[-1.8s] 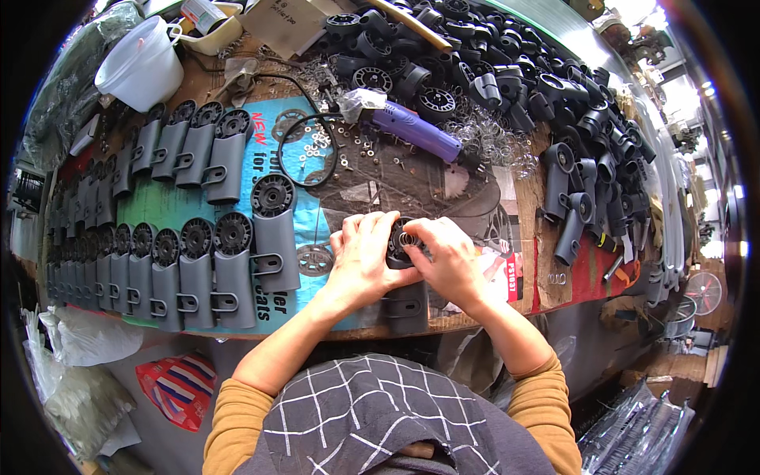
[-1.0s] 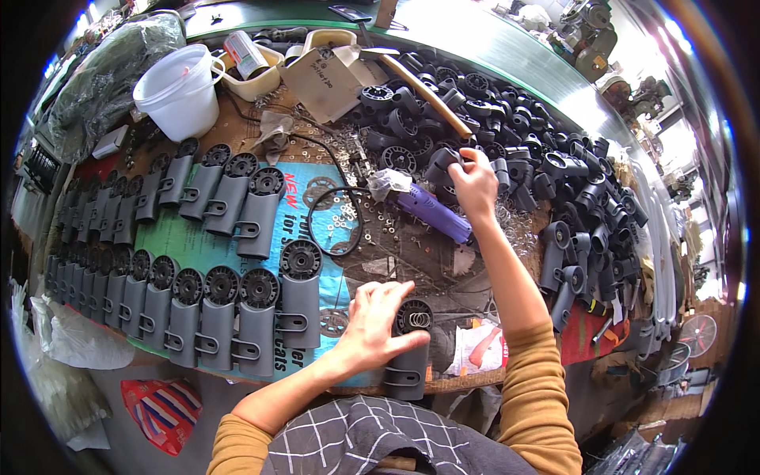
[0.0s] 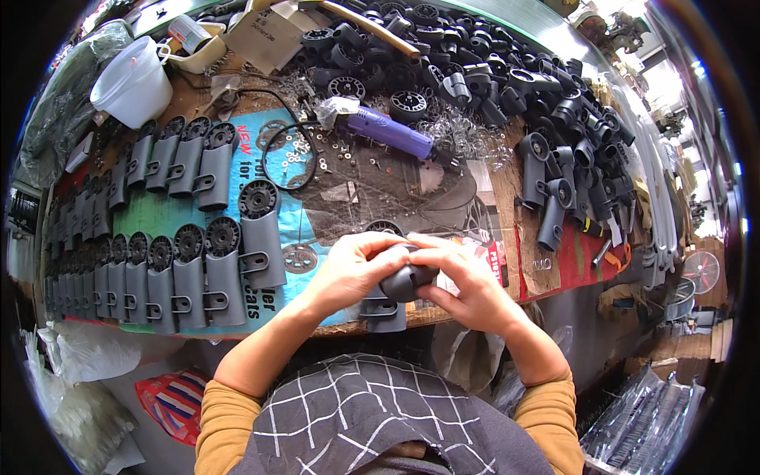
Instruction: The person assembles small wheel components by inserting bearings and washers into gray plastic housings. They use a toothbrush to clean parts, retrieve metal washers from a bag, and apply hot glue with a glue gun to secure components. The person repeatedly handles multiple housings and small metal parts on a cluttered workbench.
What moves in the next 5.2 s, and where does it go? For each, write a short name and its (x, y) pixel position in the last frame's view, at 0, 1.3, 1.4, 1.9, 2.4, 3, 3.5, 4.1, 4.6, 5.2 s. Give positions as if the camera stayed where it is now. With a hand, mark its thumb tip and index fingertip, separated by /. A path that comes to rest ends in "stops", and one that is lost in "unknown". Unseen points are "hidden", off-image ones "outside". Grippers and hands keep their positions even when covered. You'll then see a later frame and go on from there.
gray plastic housing: (382, 297) (384, 287) (385, 285) (409, 306) (386, 268) (356, 285) stops
round black plastic joint cap: (404, 274) (385, 238) (385, 243) (413, 277) (375, 264) hidden hidden hidden hidden hidden
left hand: (405, 255)/(410, 250) (383, 258)/(368, 241) (392, 220)/(369, 240) (419, 305)/(398, 254) (397, 284)/(382, 221) (378, 253)/(358, 215) (383, 255)/(360, 218) (384, 253)/(354, 211) (385, 255)/(353, 213) (379, 250)/(352, 212)
right hand: (424, 298)/(413, 266) (392, 257)/(391, 232) (394, 254)/(396, 231) (408, 322)/(402, 266) (396, 278)/(401, 250) (373, 229)/(367, 229) (332, 172)/(337, 169) (370, 231)/(375, 226) (389, 200)/(393, 198) (362, 245)/(365, 239)

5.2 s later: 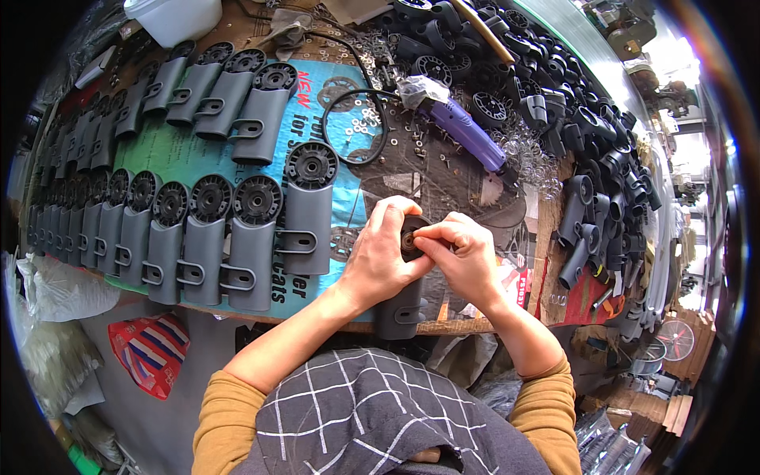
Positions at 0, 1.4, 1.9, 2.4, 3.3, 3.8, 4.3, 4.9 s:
purple electric screwdriver: (465, 133) (457, 127) (503, 176) (588, 237) (591, 266) (589, 268) (582, 280) (569, 277)
gray plastic housing: (400, 287) (412, 284) (420, 282) stops
left hand: (429, 254)/(413, 207) (438, 249)/(425, 244) (448, 246)/(437, 238) (445, 246)/(436, 238) (444, 249)/(436, 240) (444, 247)/(436, 240) (439, 249)/(434, 235) (432, 241)/(438, 204)
right hand: (415, 244)/(419, 238) (468, 154)/(475, 119) (483, 203)/(508, 168) (586, 241)/(591, 205) (634, 309)/(603, 213) (620, 316)/(599, 211) (592, 359)/(543, 242) (558, 337)/(547, 213)

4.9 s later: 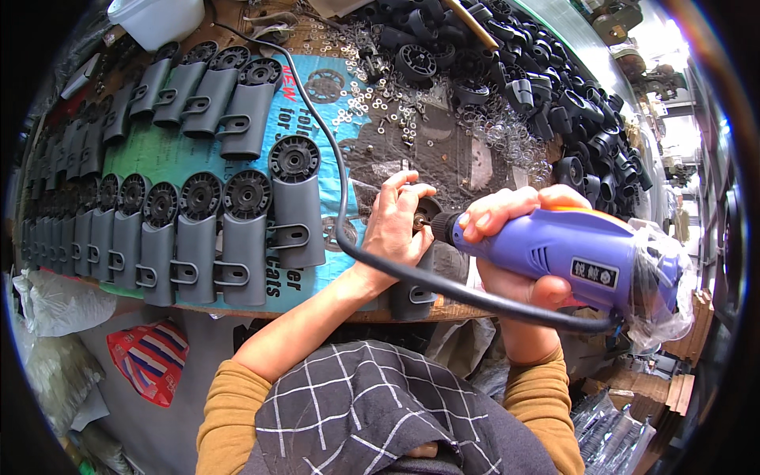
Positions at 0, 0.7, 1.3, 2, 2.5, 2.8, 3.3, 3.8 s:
purple electric screwdriver: (564, 249) (579, 184) (487, 168) stops
gray plastic housing: (414, 268) (409, 265) (499, 177) hidden hidden hidden hidden hidden
gray plastic housing: (296, 202) (296, 202) (296, 202) (375, 265) (424, 267) (416, 264) (418, 270) (423, 283)
round black plastic joint cap: (471, 94) (471, 94) (471, 94) (471, 94) (471, 94) (471, 94) (469, 93) (469, 221)
small metal spring: hidden hidden hidden hidden (465, 175) (423, 222) (425, 232) hidden
left hand: (424, 227)/(428, 190) (429, 222)/(425, 193) (487, 214)/(474, 160) (354, 327)/(395, 263) (440, 262)/(426, 188) (421, 269)/(400, 199) (422, 279)/(400, 206) (452, 230)/(447, 185)
right hand: (558, 311)/(538, 189) (580, 178)/(553, 149) (519, 186)/(507, 183) (460, 111)/(465, 109) (479, 173)/(483, 168) (430, 232)/(433, 212) (475, 102)/(473, 84) (485, 213)/(490, 169)

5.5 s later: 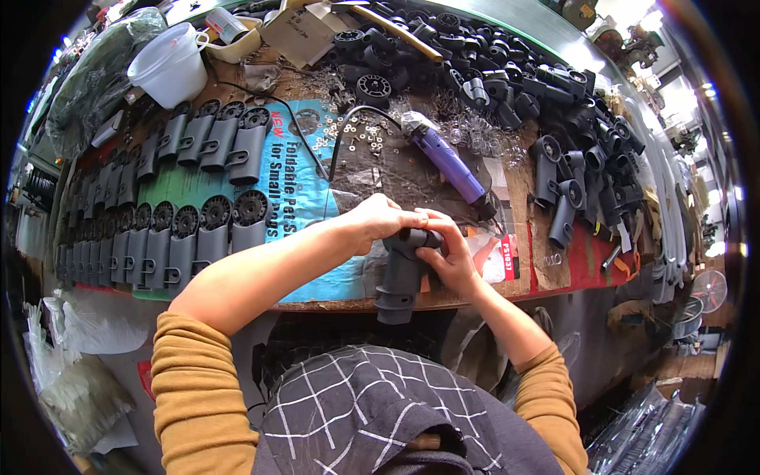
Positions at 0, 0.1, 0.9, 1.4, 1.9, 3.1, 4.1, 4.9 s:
purple electric screwdriver: (449, 165) (449, 165) (449, 165) (449, 165) (449, 165) (449, 165) (449, 165) (504, 177)
gray plastic housing: (400, 275) (399, 275) (413, 229) (383, 267) (379, 275) stops
left hand: (428, 219)/(408, 228) (429, 222)/(409, 221) (393, 239)/(366, 197) (391, 244)/(373, 208) (391, 251)/(381, 216) (394, 246)/(369, 206) (391, 240)/(383, 235) (392, 238)/(386, 233)
right hand: (411, 253)/(420, 219) (413, 257)/(427, 215) (394, 236)/(396, 214) (384, 223)/(381, 224) (399, 161)/(400, 159) (383, 232)/(387, 227) (403, 219)/(418, 208) (527, 167)/(503, 138)

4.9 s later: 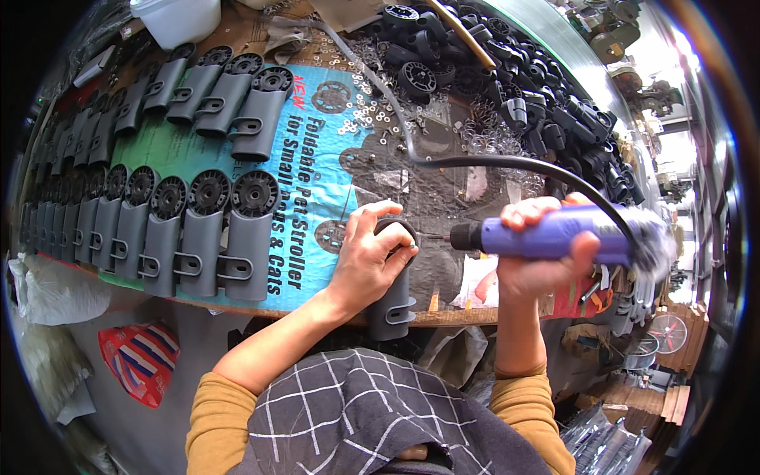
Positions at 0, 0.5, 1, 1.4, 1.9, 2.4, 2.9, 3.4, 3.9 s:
purple electric screwdriver: (558, 235) (559, 255) (537, 269) (531, 261) (515, 255) (461, 150) (470, 156) stops
gray plastic housing: (391, 287) (391, 288) (390, 288) (392, 285) (392, 285) (392, 283) (599, 143) hidden hidden
gray plastic housing: (261, 113) (261, 113) (261, 113) (261, 113) (261, 113) (261, 113) (225, 94) (319, 129) (400, 259)
left hand: (411, 252)/(407, 246) (411, 253)/(408, 246) (407, 254)/(401, 243) (402, 249)/(404, 212) (404, 246)/(404, 214) (409, 232)/(409, 212) (323, 95)/(306, 65) (324, 173)/(314, 114) (415, 263)/(396, 197)
right hand: (584, 236)/(563, 192) (598, 297)/(566, 209) (561, 315)/(534, 208) (534, 322)/(512, 207) (510, 333)/(482, 195) (453, 167)/(481, 148) (610, 143)/(595, 141) (472, 114)/(475, 111) (454, 201)/(453, 186)

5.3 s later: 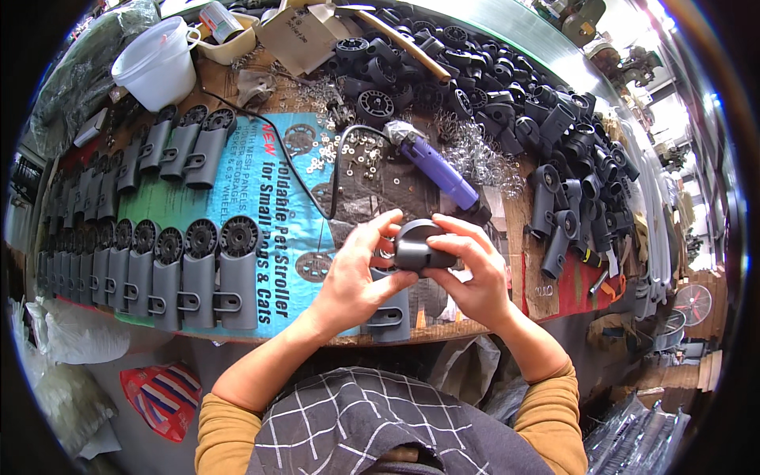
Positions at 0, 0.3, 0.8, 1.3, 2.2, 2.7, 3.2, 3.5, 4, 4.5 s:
gray plastic housing: (389, 306) (387, 287) (391, 296) (394, 297) (399, 277) (385, 298) stops
round black plastic joint cap: (420, 245) (440, 244) (392, 250) (401, 258) (387, 272) hidden hidden hidden hidden hidden
left hand: (413, 278)/(393, 214) (391, 293)/(368, 229) (382, 273)/(372, 239) (413, 243)/(376, 251) (408, 295)/(384, 241) (399, 264)/(380, 233) (401, 273)/(376, 231) (398, 272)/(374, 232) (404, 272)/(375, 233) (399, 266)/(379, 235)
right hand: (432, 273)/(435, 242) (441, 261)/(450, 237) (402, 267)/(393, 241) (402, 266)/(401, 240) (410, 284)/(411, 260) (392, 249)/(389, 246) (400, 187)/(402, 185) (387, 264)/(385, 257) (396, 193)/(399, 191) (388, 200)/(396, 197)

